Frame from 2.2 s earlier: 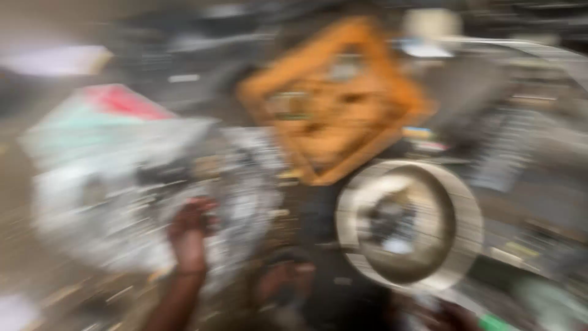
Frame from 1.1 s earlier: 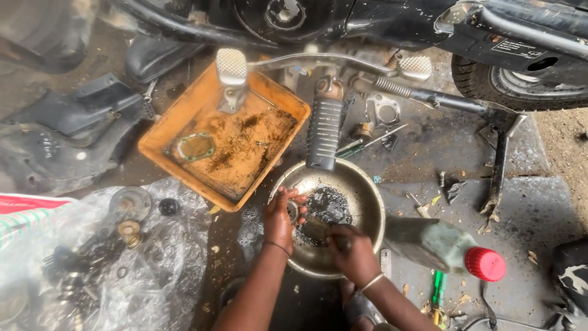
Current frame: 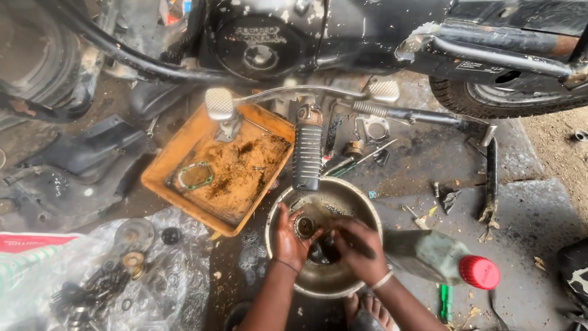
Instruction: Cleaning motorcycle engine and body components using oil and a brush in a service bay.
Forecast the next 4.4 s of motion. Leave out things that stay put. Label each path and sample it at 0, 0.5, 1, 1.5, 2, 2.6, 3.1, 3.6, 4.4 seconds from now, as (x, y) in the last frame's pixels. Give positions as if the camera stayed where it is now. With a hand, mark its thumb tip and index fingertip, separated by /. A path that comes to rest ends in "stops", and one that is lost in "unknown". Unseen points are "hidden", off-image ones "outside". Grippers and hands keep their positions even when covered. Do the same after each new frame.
dark-handled cleaning brush: (347, 237) (339, 238) (326, 235) (324, 253) (323, 265) (325, 269) (304, 267) (327, 260) (334, 251)
left hand: (278, 203)/(286, 205) (271, 199)/(302, 201) (275, 200)/(303, 202) (285, 212)/(311, 205) (306, 220)/(315, 209) (303, 211)/(297, 217) (275, 208)/(305, 210) (275, 207)/(312, 211) (271, 202)/(298, 198)

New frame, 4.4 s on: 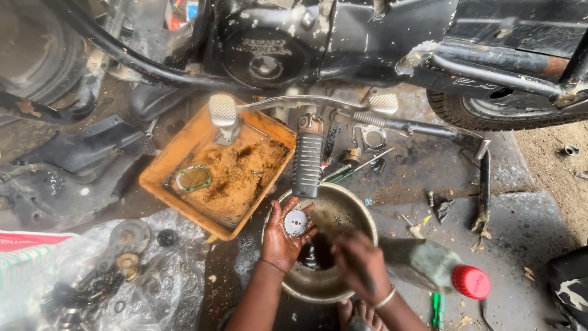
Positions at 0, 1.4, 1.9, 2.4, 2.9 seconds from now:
small metal sprocket: (296, 222) (318, 227) (325, 234) (327, 232) (327, 230)
dark-handled cleaning brush: (342, 244) outside stops
oil bottle with red cap: (432, 266) (529, 228) (404, 214) (441, 236) (460, 247)
left hand: (271, 199)/(297, 197) (306, 212)/(331, 202) (312, 220)/(317, 227) (316, 212)/(329, 206) (315, 217)/(328, 213)
right hand: (343, 245)/(332, 239) (540, 251)/(539, 236) (373, 254)/(387, 226) (383, 266)/(390, 237) (398, 268)/(400, 241)

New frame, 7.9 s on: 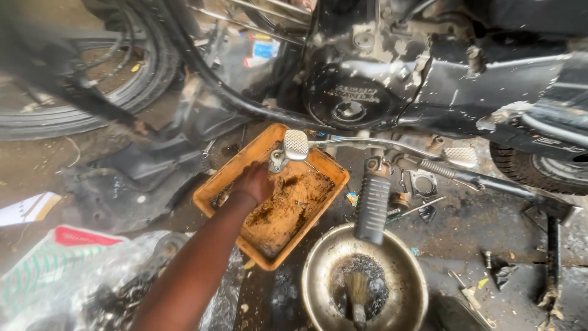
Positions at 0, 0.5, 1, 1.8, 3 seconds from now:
grey metal engine cover: (277, 161) (273, 189) (268, 227) (309, 264) outside
left hand: (270, 188)/(267, 166) (291, 186)/(270, 165) (265, 251)/(254, 203) (309, 299)/(302, 248) outside/(438, 308)

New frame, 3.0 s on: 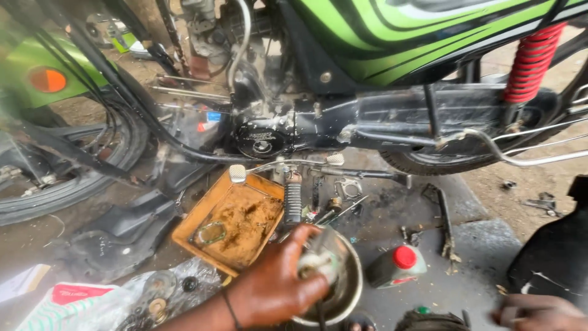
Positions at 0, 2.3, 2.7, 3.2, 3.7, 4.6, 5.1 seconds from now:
grey metal engine cover: (319, 260) hidden (301, 268) (313, 274) (315, 275) stops
flat steel scraper blade: hidden (374, 266) (368, 276) (363, 280) (363, 272) stops
right hand: outside/(499, 319) (376, 279)/(360, 237) (360, 291)/(352, 254) (357, 288)/(346, 270) (356, 291)/(349, 275) (359, 302)/(354, 277) (358, 296)/(352, 277)

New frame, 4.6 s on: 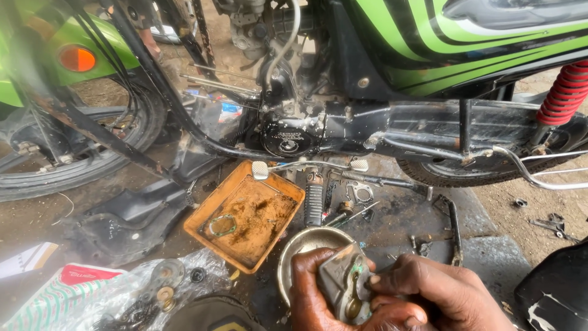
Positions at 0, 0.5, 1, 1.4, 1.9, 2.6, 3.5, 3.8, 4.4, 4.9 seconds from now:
grey metal engine cover: (347, 284) (348, 282) (348, 280) (346, 277) (349, 281) (345, 276) (336, 270) (343, 269) stops
flat steel scraper blade: (379, 282) (382, 279) (387, 282) (392, 284) (374, 277) (372, 279) (367, 278) (365, 270) (366, 265) (367, 275)
right hand: (394, 319)/(384, 291) (393, 313)/(385, 291) (389, 306)/(389, 285) (403, 320)/(380, 278) (399, 311)/(378, 272) (401, 318)/(378, 277) (387, 301)/(373, 279) (396, 296)/(378, 271) (384, 292)/(377, 269) (391, 304)/(378, 277)

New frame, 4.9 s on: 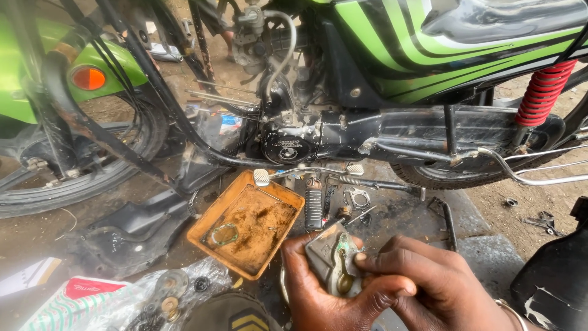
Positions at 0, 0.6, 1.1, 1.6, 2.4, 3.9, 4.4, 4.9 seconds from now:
grey metal engine cover: (335, 261) (335, 263) (336, 263) (343, 263) (344, 268) (357, 275) (357, 282) (351, 290)
flat steel scraper blade: (357, 265) (356, 260) (367, 260) (363, 256) (364, 265) (525, 285) (519, 274) (522, 260)
left hand: (395, 288)/(330, 233) (389, 278)/(334, 235) (399, 292)/(328, 235) (403, 290)/(332, 235) (407, 296)/(340, 237) (411, 311)/(359, 245) (396, 317)/(361, 261) (378, 324)/(355, 264)
right hand: (381, 291)/(367, 267) (372, 278)/(362, 260) (389, 282)/(368, 251) (390, 285)/(371, 257) (394, 293)/(372, 261) (404, 313)/(383, 275) (410, 320)/(379, 286) (409, 325)/(377, 297)

